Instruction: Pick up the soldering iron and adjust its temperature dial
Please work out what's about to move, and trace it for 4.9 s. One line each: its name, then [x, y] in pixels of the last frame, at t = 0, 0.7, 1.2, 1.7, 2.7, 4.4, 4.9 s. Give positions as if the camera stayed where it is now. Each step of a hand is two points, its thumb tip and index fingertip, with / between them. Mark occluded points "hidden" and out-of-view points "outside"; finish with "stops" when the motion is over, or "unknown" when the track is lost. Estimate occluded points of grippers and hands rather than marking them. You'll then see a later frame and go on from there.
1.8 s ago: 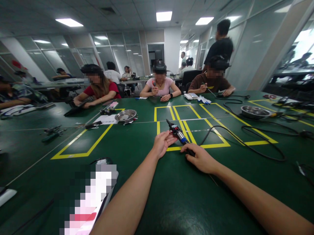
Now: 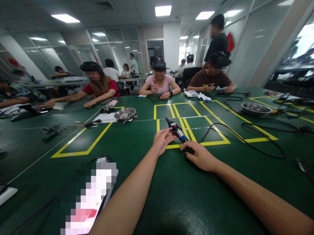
black corded soldering iron with blue band: [184, 138] [184, 138] [183, 138] [182, 139] [181, 140] [241, 131] [236, 129]
left hand: [170, 129]/[170, 130] [171, 129]/[170, 131] [170, 128]/[172, 129] [168, 128]/[172, 127] [169, 128]/[173, 127] [175, 132]/[177, 132] [175, 132]/[177, 131]
right hand: [188, 154]/[182, 150] [188, 154]/[182, 150] [188, 154]/[182, 150] [185, 156]/[188, 134] [182, 156]/[182, 139] [241, 128]/[244, 123] [229, 128]/[229, 125]

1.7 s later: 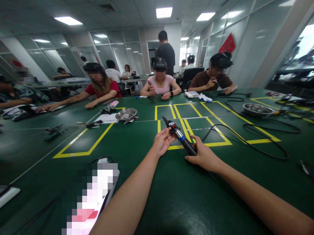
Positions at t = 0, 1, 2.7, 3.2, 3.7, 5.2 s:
black corded soldering iron with blue band: [183, 140] [182, 141] [243, 132] [238, 130] [195, 134] [183, 142]
left hand: [169, 129]/[172, 128] [170, 129]/[173, 128] [176, 133]/[178, 132] [176, 133]/[178, 132] [168, 126]/[173, 131] [171, 132]/[171, 132]
right hand: [186, 157]/[189, 135] [183, 157]/[183, 140] [243, 129]/[246, 124] [231, 129]/[231, 126] [192, 145]/[188, 138] [184, 152]/[183, 137]

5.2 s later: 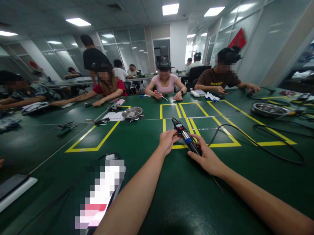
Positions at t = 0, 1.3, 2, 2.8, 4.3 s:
right hand: [190, 152]/[190, 136] [210, 135]/[200, 145] [196, 140]/[188, 147] [192, 148]/[190, 147] [189, 155]/[186, 144]

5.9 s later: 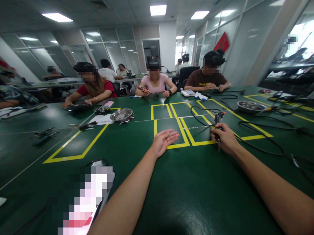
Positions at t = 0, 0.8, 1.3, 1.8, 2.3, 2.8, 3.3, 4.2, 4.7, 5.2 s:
black corded soldering iron with blue band: [218, 125] [230, 128] [226, 121] [191, 132] [181, 141] stops
right hand: [210, 129]/[216, 126] [226, 127]/[236, 126] [212, 127]/[217, 126] [192, 147]/[189, 145] [185, 157]/[183, 156] [185, 154]/[178, 148] [184, 154]/[179, 149] stops

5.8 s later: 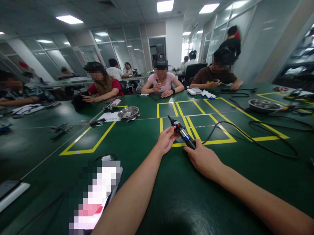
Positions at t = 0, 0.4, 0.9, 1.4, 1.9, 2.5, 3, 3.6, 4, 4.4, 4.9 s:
black corded soldering iron with blue band: [187, 139] [197, 134] [200, 131] [204, 127] [207, 124] [185, 138] stops
left hand: [174, 127]/[177, 127] [172, 126]/[176, 125] [175, 129]/[178, 128] [178, 130]/[178, 128] [173, 126]/[175, 127] [169, 124]/[173, 126] [170, 124]/[170, 128] stops
right hand: [189, 153]/[186, 150] [195, 144]/[192, 143] unknown

